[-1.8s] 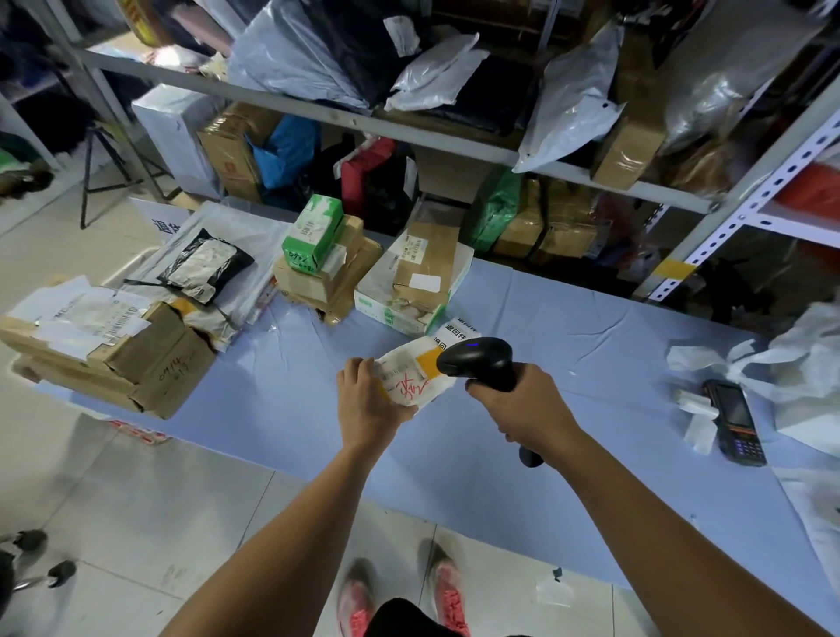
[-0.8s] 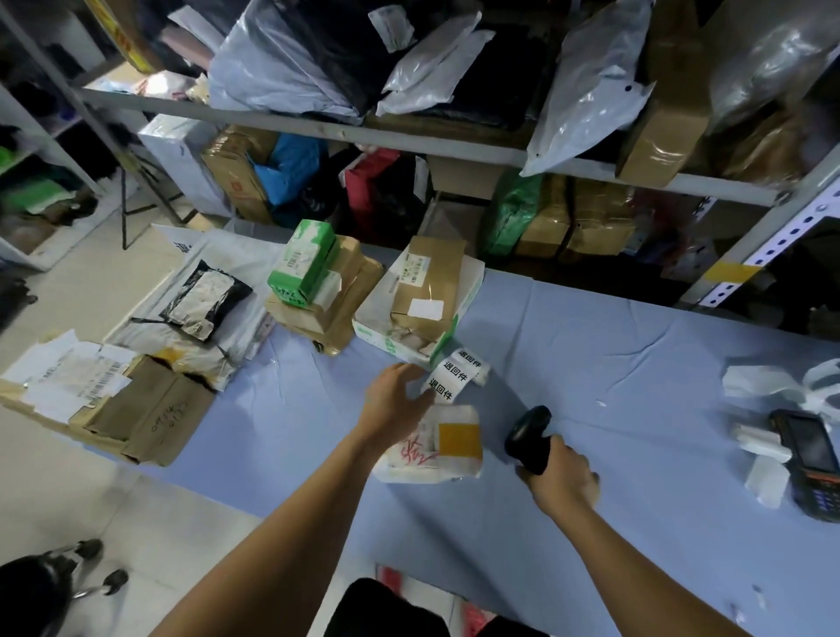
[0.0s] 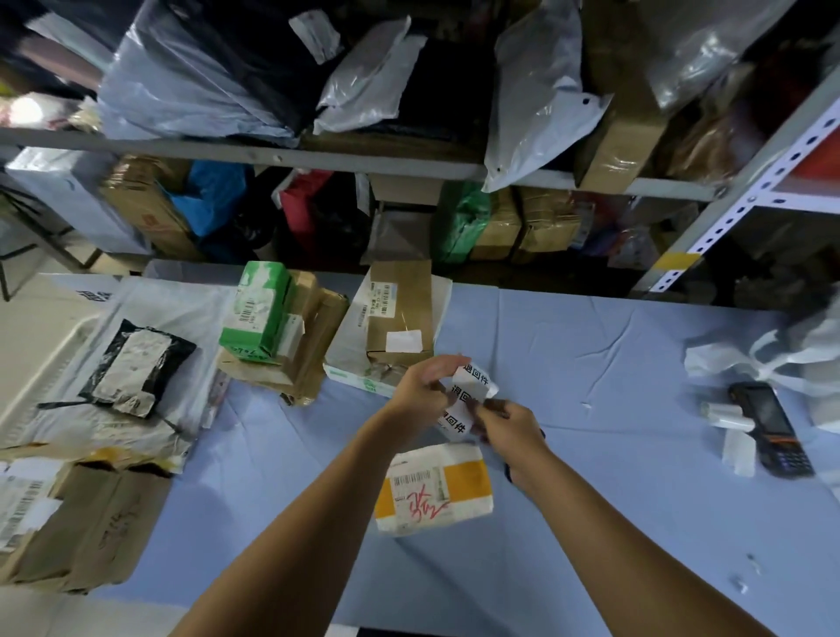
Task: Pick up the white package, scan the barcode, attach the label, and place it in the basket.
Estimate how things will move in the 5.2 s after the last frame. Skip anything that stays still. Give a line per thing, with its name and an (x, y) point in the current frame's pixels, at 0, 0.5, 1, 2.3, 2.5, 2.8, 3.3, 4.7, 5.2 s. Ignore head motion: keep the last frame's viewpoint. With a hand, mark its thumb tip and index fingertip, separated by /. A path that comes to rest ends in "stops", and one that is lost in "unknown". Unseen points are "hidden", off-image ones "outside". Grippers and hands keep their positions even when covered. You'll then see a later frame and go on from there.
strip of white return labels: (463, 401) (436, 388) (432, 414) (436, 418) (435, 413) (435, 397) (445, 415) (452, 392) (452, 392)
white return sticker: hidden hidden hidden hidden hidden (395, 381) (423, 391) (427, 506) (421, 504)
left hand: (448, 403)/(470, 364) (427, 385)/(433, 341) (430, 400)/(435, 376) (444, 398)/(440, 394) (437, 389)/(438, 394) (406, 366)/(414, 372) (420, 387)/(418, 388) (410, 503)/(414, 501) (395, 497)/(365, 479)
right hand: (468, 402)/(469, 407) (443, 423)/(446, 412) (439, 393)/(431, 393) (449, 394)/(432, 396) (450, 388)/(433, 394) (462, 382)/(452, 393) (441, 365)/(433, 376) (438, 503)/(441, 499) (456, 489)/(468, 466)

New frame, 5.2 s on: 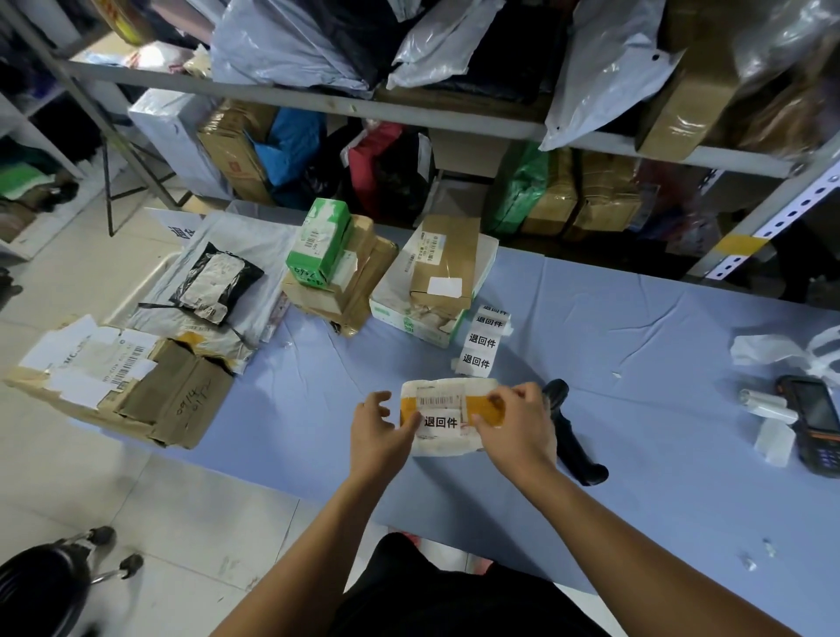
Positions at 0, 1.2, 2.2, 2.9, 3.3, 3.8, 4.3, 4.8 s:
white package with orange tape: (450, 416) outside outside (180, 315) (231, 331) (237, 334) stops
white return sticker: (441, 422) outside outside (171, 317) (225, 332) stops
left hand: (418, 411)/(394, 394) outside outside (160, 315)/(168, 307) (213, 330)/(217, 324) (217, 335)/(220, 327) (132, 282)/(140, 270) outside
right hand: (474, 413)/(488, 398) outside/(51, 507) outside/(6, 312) (181, 318)/(199, 317) (236, 334)/(247, 333) (238, 337)/(249, 334) (156, 297)/(172, 278) (2, 199)/(23, 168)

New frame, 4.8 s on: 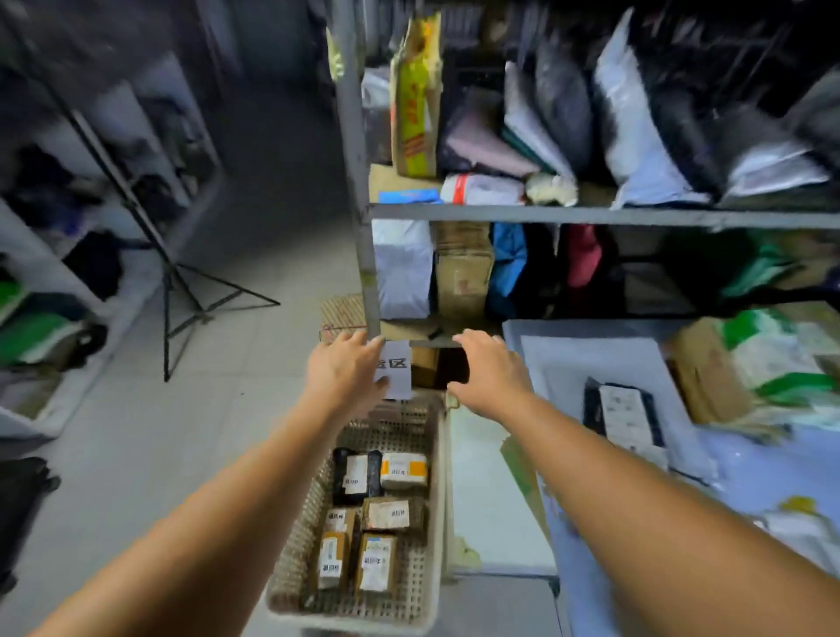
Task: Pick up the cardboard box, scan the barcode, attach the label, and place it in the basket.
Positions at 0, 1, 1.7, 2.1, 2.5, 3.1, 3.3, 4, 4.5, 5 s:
brown cardboard box: (781, 350) (781, 350) (775, 353) (763, 362) (818, 388) outside outside outside outside outside
left hand: (393, 373)/(383, 335) outside outside/(832, 302) (837, 321)/(813, 297) outside outside outside outside outside outside
right hand: (448, 383)/(453, 337) outside outside outside outside outside outside outside outside outside

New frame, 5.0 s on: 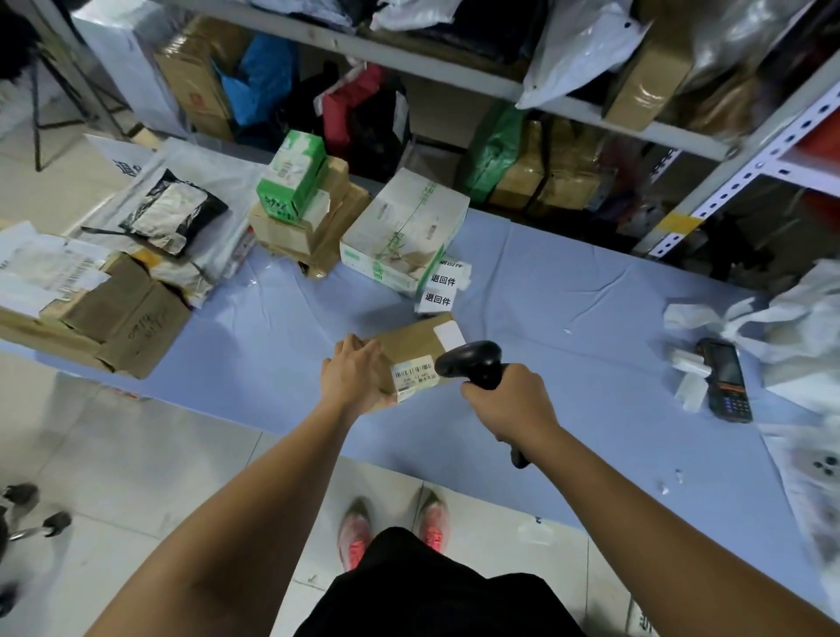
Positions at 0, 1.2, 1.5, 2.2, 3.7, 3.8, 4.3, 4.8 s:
black barcode scanner: (482, 373) (520, 372) (521, 356) (530, 355) stops
strip of white return labels: (442, 286) (447, 290) (464, 302) (435, 275) (431, 300) (430, 307) (442, 295) (446, 300)
brown cardboard box: (415, 357) (408, 385) stops
left hand: (397, 404)/(381, 353) (453, 277)/(439, 260) (483, 285)/(473, 271) (435, 270)/(441, 236) (414, 269)/(421, 273) (400, 251)/(408, 255) (414, 252)/(419, 248) (411, 296)/(407, 276)
right hand: (468, 383)/(481, 399) (509, 385)/(532, 366) (531, 333)/(549, 317) (448, 295)/(446, 296) (457, 298)/(450, 292) (465, 304)/(458, 300) (466, 277)/(461, 295) (417, 291)/(415, 287)

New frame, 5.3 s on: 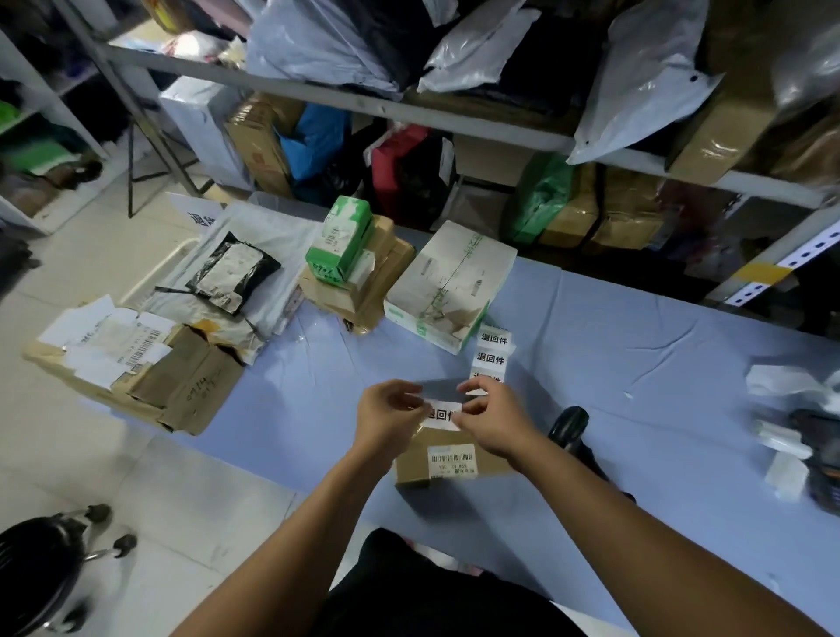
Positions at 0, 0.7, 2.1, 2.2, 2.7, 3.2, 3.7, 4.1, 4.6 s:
brown cardboard box: (449, 453) (455, 445) outside outside outside (32, 302) (164, 297) (203, 316) (167, 291)
white return sticker: (442, 415) (447, 426) outside outside outside (11, 285) (155, 288) (198, 309) (160, 287)
left hand: (429, 408)/(423, 392) (436, 427)/(437, 419) outside outside outside outside (133, 296)/(137, 283) (181, 318)/(182, 306) (156, 293)/(159, 273)
right hand: (452, 416)/(456, 390) (455, 426)/(456, 423) outside outside outside (28, 300)/(67, 287) (164, 304)/(189, 294) (206, 325)/(224, 314) (181, 304)/(195, 286)

